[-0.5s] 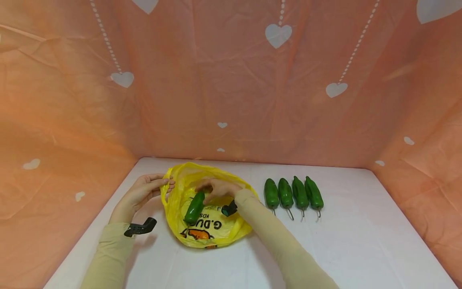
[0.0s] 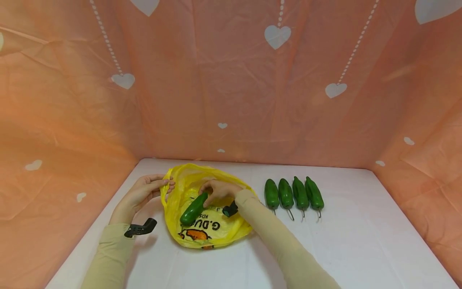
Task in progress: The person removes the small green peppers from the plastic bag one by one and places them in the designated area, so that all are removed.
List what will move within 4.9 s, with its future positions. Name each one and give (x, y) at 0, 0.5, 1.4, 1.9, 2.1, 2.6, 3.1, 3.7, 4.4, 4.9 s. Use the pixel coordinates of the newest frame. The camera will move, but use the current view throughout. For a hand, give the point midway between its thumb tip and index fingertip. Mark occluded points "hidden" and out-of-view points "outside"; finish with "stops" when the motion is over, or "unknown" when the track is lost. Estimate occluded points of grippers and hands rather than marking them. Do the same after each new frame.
small green pepper: (193, 210) (193, 208) (191, 201) (197, 194) (202, 192) (218, 191) (240, 181) (276, 175) (306, 175) (323, 182)
right hand: (198, 202) (196, 198) (191, 190) (194, 182) (199, 179) (215, 176) (236, 165) (270, 159) (301, 161) (317, 169)

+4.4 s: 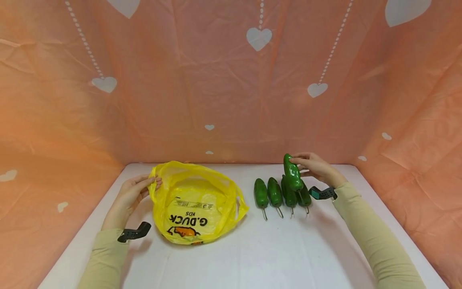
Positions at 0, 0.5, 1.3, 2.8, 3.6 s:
small green pepper: (292, 173) (309, 179) (318, 188) (315, 190) (315, 190)
right hand: (288, 159) (304, 167) (312, 178) (308, 181) unknown

